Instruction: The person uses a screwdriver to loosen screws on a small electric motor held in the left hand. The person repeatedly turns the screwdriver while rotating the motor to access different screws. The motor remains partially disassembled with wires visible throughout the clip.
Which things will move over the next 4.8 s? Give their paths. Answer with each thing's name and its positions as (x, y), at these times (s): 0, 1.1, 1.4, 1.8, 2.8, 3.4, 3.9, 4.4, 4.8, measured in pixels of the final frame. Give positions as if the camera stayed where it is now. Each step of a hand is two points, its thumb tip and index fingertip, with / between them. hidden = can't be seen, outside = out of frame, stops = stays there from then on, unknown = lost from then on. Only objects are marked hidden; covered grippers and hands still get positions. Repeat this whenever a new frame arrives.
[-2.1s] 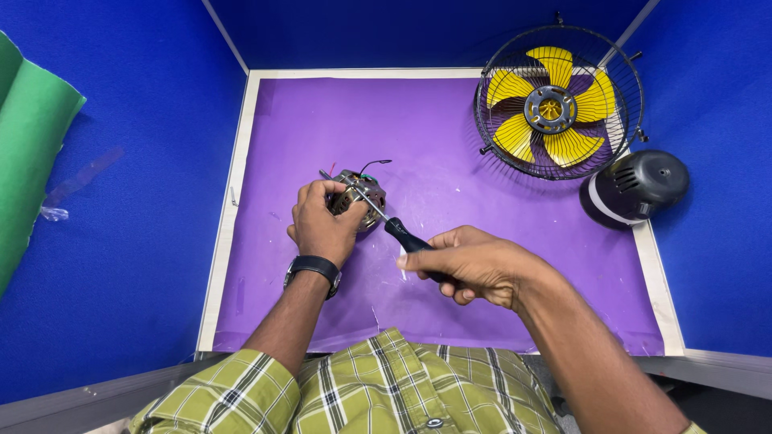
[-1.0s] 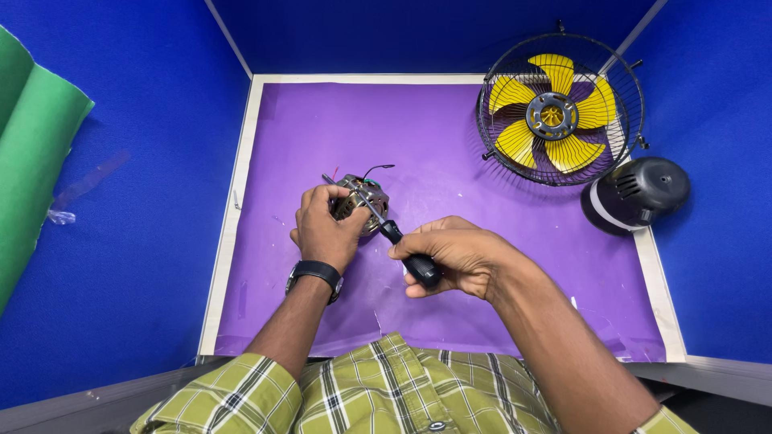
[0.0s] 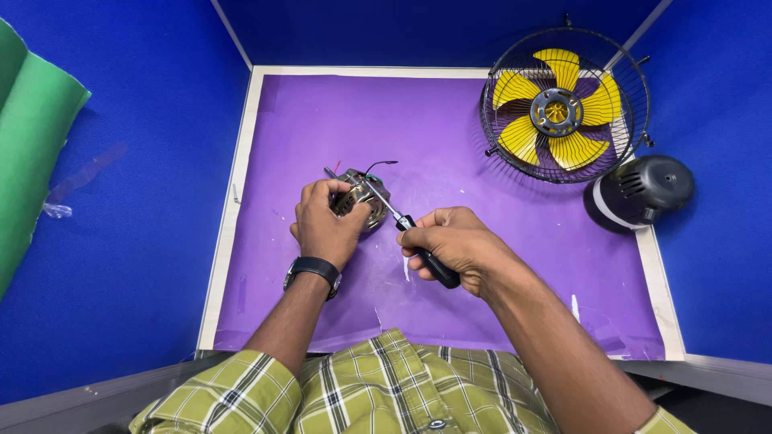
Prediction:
black-handled screwdriver: (411, 233) (416, 233) (414, 236) (413, 234) (409, 236) (401, 240) (389, 246) (398, 241) (403, 239)
left hand: (366, 210)/(347, 192) (353, 190)/(355, 176) stops
right hand: (403, 237)/(410, 239) (407, 238)/(415, 240) (405, 242)/(412, 243) (401, 239)/(411, 241) (414, 224)/(404, 241) (408, 231)/(401, 239) (383, 256)/(380, 267) (430, 262)/(419, 271) (426, 279)/(416, 271)

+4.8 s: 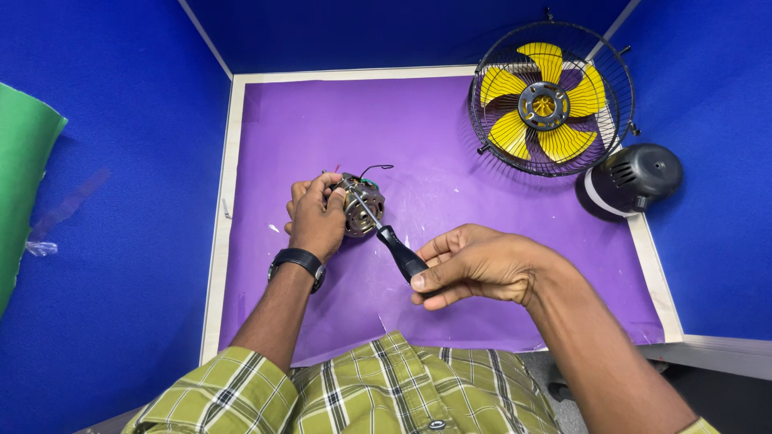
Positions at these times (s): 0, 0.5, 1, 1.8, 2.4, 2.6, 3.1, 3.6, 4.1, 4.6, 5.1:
right hand: (418, 282)/(409, 274) (428, 272)/(413, 278) (432, 268)/(415, 274) (416, 274)/(410, 268) (430, 259)/(416, 265) (437, 259)/(419, 266) (420, 266)/(419, 270) (404, 287)/(410, 280) (402, 280)/(405, 271) (411, 272)/(398, 278) (417, 261)/(408, 271)

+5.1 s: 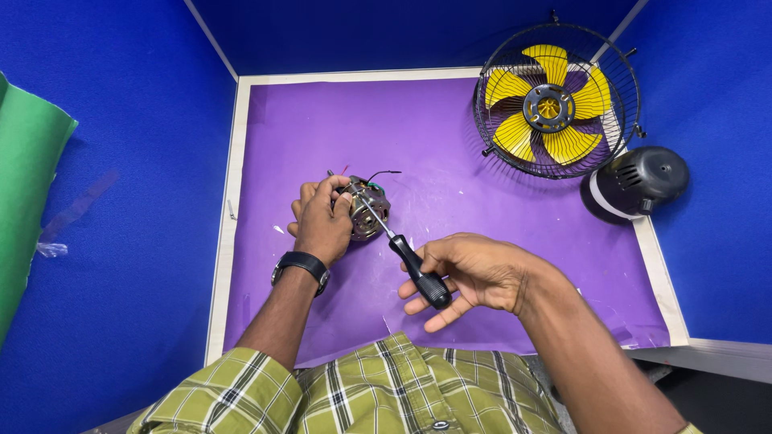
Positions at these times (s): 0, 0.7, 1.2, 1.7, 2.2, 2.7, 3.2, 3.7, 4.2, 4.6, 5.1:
right hand: (422, 264)/(412, 273) (416, 278)/(411, 284) (423, 267)/(414, 278) (396, 277)/(410, 283) (407, 268)/(410, 279) (426, 270)/(404, 275) (424, 274)/(408, 283) (426, 262)/(412, 272) (406, 257)/(406, 273) (407, 274)/(404, 276) (403, 276)/(399, 283)

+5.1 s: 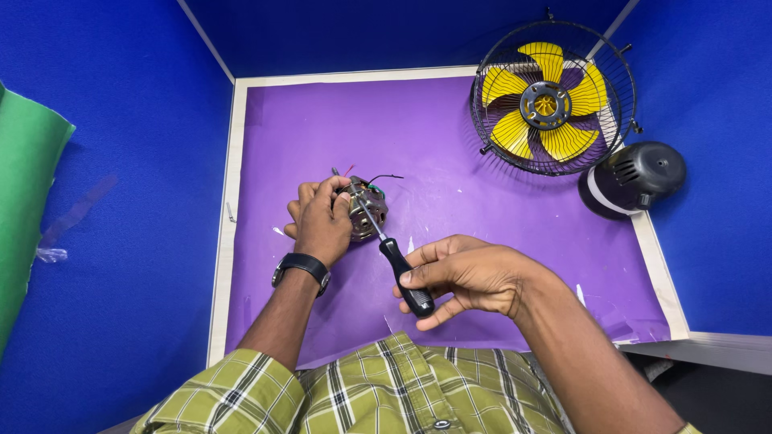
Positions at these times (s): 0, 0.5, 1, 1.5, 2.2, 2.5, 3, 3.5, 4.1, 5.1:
black-handled screwdriver: (392, 253) (390, 251) (398, 250) (396, 247) (391, 249) (397, 248) (401, 247) (409, 248) (397, 258) (380, 263)
right hand: (403, 276)/(399, 283) (412, 264)/(407, 276) (420, 253)/(401, 274) (391, 264)/(408, 272) (398, 260)/(395, 274) (416, 252)/(395, 268) (415, 253)/(400, 263) (423, 255)/(408, 263) (428, 275)/(407, 277) (400, 269)/(386, 284)

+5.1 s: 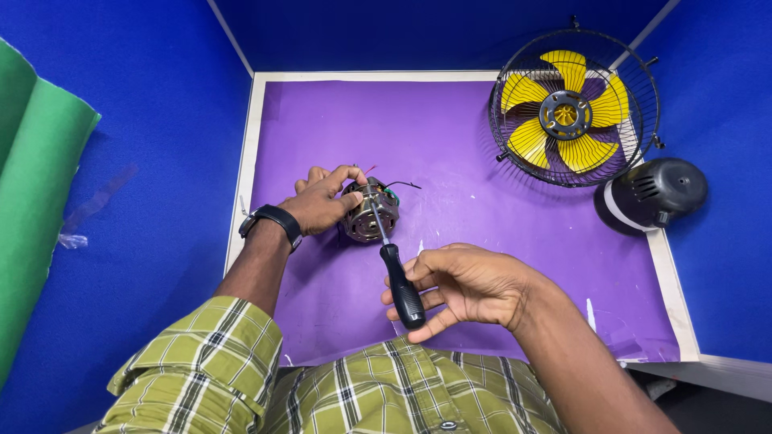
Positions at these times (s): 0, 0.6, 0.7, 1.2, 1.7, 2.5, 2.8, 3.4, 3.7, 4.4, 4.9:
black-handled screwdriver: (392, 262) (383, 262) (381, 261) (376, 263) (381, 265) (387, 260) (387, 264) (384, 265) (393, 259) stops
right hand: (412, 268)/(396, 283) (402, 275)/(384, 286) (402, 280)/(380, 287) (394, 284)/(380, 290) (403, 280)/(387, 291) (388, 289)/(377, 290) (406, 290)/(393, 294) (400, 287)/(387, 290) (389, 273)/(393, 289) (398, 273)/(389, 283) (397, 269)/(390, 280)

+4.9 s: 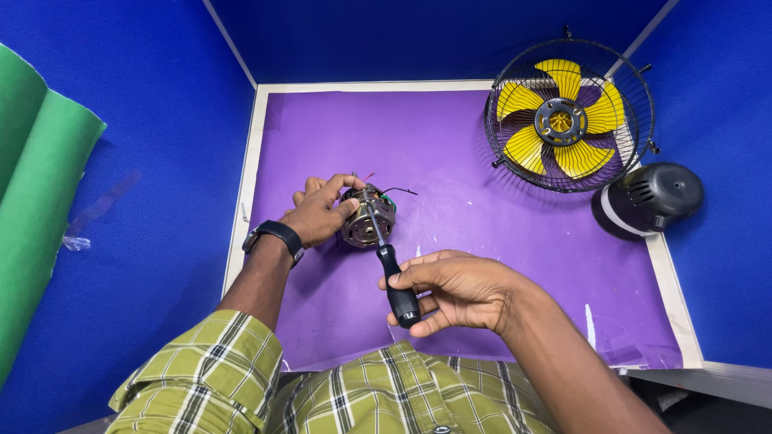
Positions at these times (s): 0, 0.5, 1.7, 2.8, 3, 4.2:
right hand: (396, 274)/(390, 286) (405, 293)/(388, 300) (398, 291)/(385, 288) (396, 285)/(385, 297) (381, 276)/(384, 290) (389, 272)/(373, 280)

